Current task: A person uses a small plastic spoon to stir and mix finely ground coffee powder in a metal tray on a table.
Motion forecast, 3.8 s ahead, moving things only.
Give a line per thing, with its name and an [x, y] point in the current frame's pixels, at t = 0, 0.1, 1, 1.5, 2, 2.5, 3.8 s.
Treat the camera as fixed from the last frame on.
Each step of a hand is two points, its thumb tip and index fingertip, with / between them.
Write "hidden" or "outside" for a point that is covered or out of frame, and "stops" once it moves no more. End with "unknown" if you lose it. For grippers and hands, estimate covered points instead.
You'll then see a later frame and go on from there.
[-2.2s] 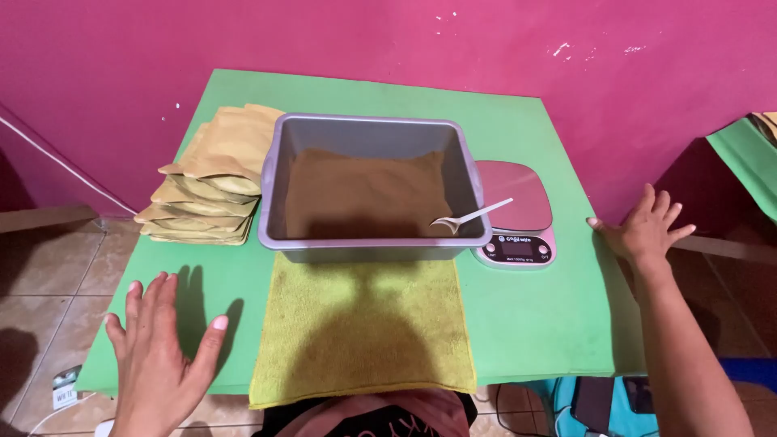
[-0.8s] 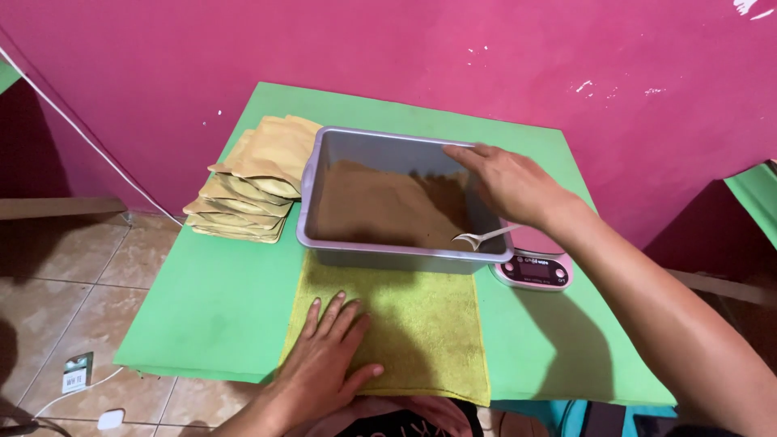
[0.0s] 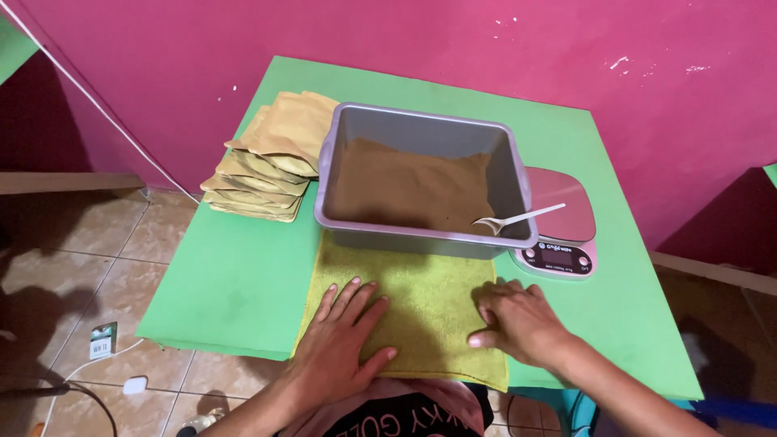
small white plastic spoon: [520, 217] [520, 217] [520, 217] [520, 217] [496, 214] [454, 182] [421, 166]
left hand: [394, 351]/[386, 302] [393, 351]/[386, 302] [391, 352]/[383, 301] [380, 321]/[355, 331] [416, 101]/[414, 92] [401, 113]/[392, 117] [401, 112]/[393, 113]
right hand: [471, 350]/[497, 327] [484, 350]/[507, 329] [484, 290]/[515, 301] [470, 301]/[456, 289] [521, 200]/[523, 211] [468, 161]/[468, 170] [421, 173]/[421, 169]

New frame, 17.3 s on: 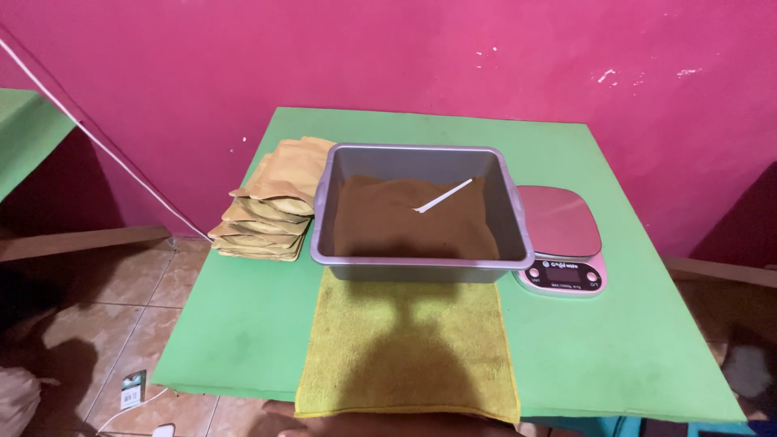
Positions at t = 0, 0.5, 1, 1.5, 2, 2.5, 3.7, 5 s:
small white plastic spoon: [443, 197] [443, 197] [443, 197] [433, 206] [426, 197] [422, 209] [448, 215] [477, 204]

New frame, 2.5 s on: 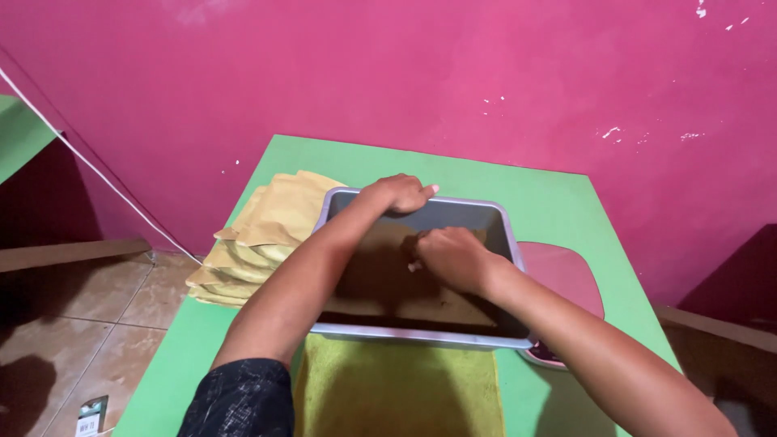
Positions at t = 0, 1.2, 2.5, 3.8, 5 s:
small white plastic spoon: [415, 265] [441, 266] [472, 257] [469, 268] [410, 241]
left hand: [438, 189]/[418, 198] [420, 184]/[416, 197] [412, 190]/[418, 198] [414, 191]/[419, 199] [404, 185]/[416, 182]
right hand: [419, 260]/[426, 267] [435, 250]/[440, 254] [474, 227]/[477, 239] [469, 265]/[475, 256] [413, 242]/[414, 242]

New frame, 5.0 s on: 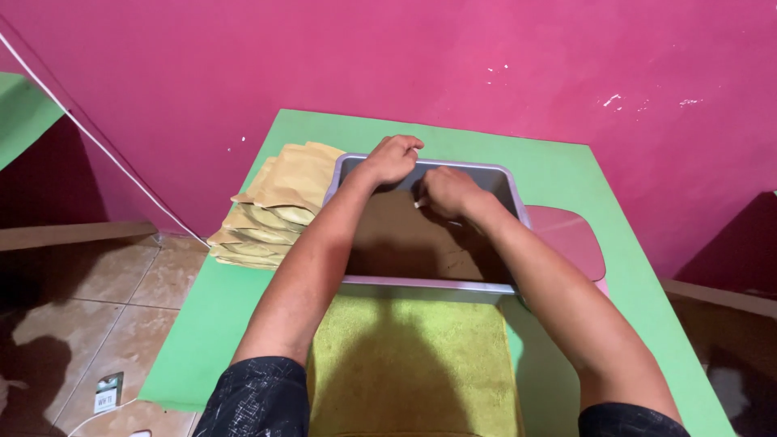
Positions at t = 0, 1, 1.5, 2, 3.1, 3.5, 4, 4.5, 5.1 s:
small white plastic spoon: [420, 203] [406, 211] [411, 217] [405, 217] [403, 223] [442, 219] [457, 231] [448, 205] [448, 185]
right hand: [423, 203]/[424, 204] [410, 212]/[408, 214] [417, 221]/[422, 225] [405, 208]/[412, 207] [405, 223]/[410, 224] [451, 212]/[457, 212] [463, 211]/[464, 217] [459, 195]/[461, 201] [463, 175]/[462, 178]

